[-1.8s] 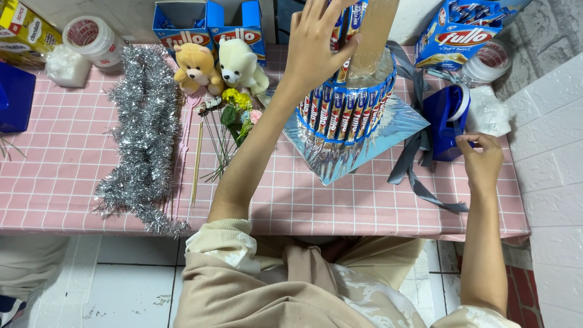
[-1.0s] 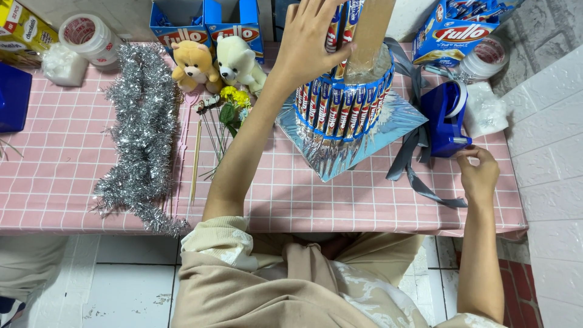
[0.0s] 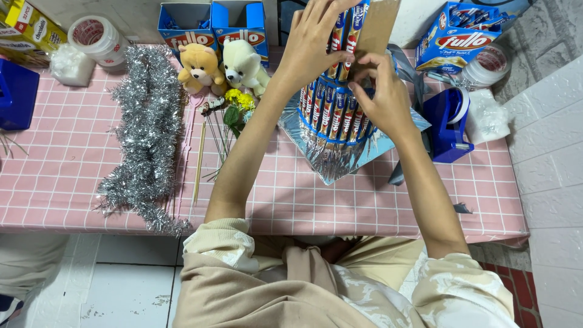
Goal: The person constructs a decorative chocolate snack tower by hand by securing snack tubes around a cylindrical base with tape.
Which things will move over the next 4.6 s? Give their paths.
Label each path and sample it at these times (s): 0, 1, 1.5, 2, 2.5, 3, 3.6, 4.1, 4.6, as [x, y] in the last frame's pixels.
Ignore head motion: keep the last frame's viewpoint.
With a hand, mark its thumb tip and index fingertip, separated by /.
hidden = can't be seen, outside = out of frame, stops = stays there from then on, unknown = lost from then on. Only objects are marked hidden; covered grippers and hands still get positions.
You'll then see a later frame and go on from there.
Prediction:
left hand: [355, 51]/[349, 1] [357, 52]/[355, 2] [354, 51]/[354, 2] [356, 54]/[354, 0] [359, 53]/outside [198, 3]/[203, 7] [202, 21]/[204, 30] unknown
right hand: [350, 85]/[362, 63] [359, 81]/[356, 80] [352, 71]/[367, 65] [380, 85]/[390, 85] [385, 148]/[382, 150] [392, 152]/[381, 145] [399, 160]/[382, 148] [401, 157]/[382, 146] [397, 155]/[381, 146]

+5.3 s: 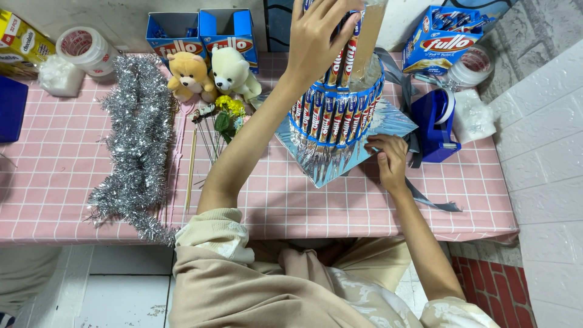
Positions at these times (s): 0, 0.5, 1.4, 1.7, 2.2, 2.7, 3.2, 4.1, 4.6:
left hand: [359, 20]/[357, 4] [356, 33]/[357, 12] [357, 26]/[355, 9] [354, 24]/outside [355, 31]/[356, 7] [354, 55]/[354, 7] stops
right hand: [382, 155]/[367, 148] [375, 121]/[372, 120] [341, 70]/[354, 75] [338, 71]/[352, 73] [341, 79]/[350, 72] [339, 77]/[348, 77] [339, 80]/[349, 78] [455, 138]/[451, 139] [452, 138]/[452, 141]

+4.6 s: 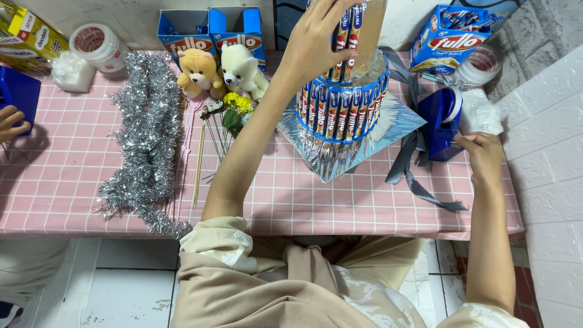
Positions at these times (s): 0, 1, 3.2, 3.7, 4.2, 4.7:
blue Fullo wafer stick: [352, 43] [353, 43] [350, 40] [354, 37] [352, 33] [364, 34]
left hand: [356, 49]/[353, 2] [358, 51]/[352, 4] [356, 46]/outside [357, 43]/outside [353, 56]/outside [360, 55]/outside

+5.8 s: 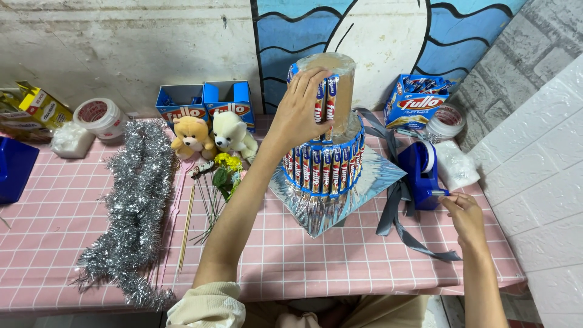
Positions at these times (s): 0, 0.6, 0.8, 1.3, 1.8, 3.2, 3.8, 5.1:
left hand: [335, 120]/[329, 73] [335, 120]/[327, 72] [330, 122]/[326, 72] [331, 121]/[326, 71] [329, 121]/[322, 70] [333, 121]/[330, 72] [332, 118]/[331, 70] [194, 103]/[196, 103]
right hand: [441, 198]/[440, 200] [444, 194]/[443, 196] [408, 182]/[411, 176] [354, 144]/[358, 110] [328, 137]/[333, 111] [333, 131]/[345, 130] [342, 157]/[343, 151] [332, 221]/[324, 213]

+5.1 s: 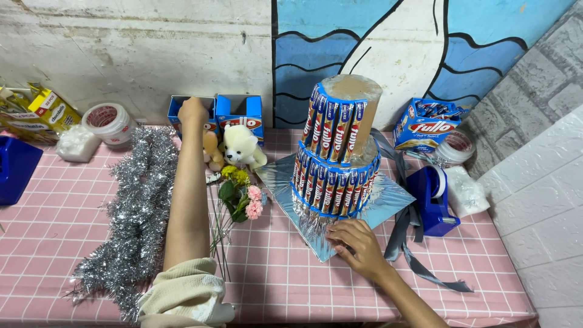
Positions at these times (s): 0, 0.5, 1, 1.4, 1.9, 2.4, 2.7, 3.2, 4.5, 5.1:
blue Fullo wafer stick: hidden [198, 92] [298, 108] [413, 216] [416, 197] [378, 145] [376, 143] [370, 132] [368, 129] [397, 126]
left hand: [200, 114]/[202, 114] [199, 90]/[198, 89] [295, 82]/[293, 75] [437, 199]/[446, 193] [435, 179]/[442, 170] [382, 126]/[388, 119] [383, 125]/[388, 118] [376, 121]/[378, 98] [352, 121]/[357, 95] [353, 122]/[360, 96]
right hand: [336, 247]/[327, 236] [337, 244]/[328, 234] [334, 238]/[325, 231] [334, 202]/[330, 201] [366, 180]/[349, 187] [386, 173]/[374, 166] [363, 165]/[369, 156] [359, 156]/[369, 150] [381, 149]/[373, 138] [382, 145]/[387, 138]

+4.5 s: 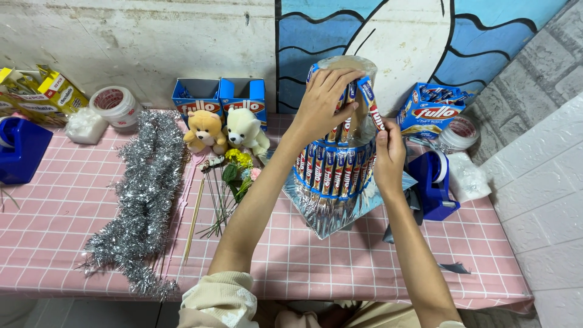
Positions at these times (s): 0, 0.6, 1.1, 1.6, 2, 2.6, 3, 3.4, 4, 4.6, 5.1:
blue Fullo wafer stick: [373, 110] [403, 107] [360, 112] [361, 112] [359, 116] [357, 113] [369, 107] [357, 113] stops
left hand: [357, 102]/[363, 75] [358, 104]/[365, 76] [361, 106]/[364, 75] [366, 108]/[365, 72] [366, 109]/[368, 83] [363, 103]/[368, 78] [375, 97]/[383, 74] [365, 104]/[370, 81] [363, 108]/[367, 84] [360, 107]/[365, 81] [364, 109]/[366, 79]
right hand: [386, 130]/[378, 120] [387, 126]/[392, 120] [354, 129]/[360, 123] [358, 130]/[365, 124] [406, 178]/[405, 186] [392, 190]/[389, 202] [398, 201]/[396, 216] [390, 207]/[388, 220] [397, 180]/[391, 196] [348, 135]/[357, 124] [352, 133]/[359, 123]

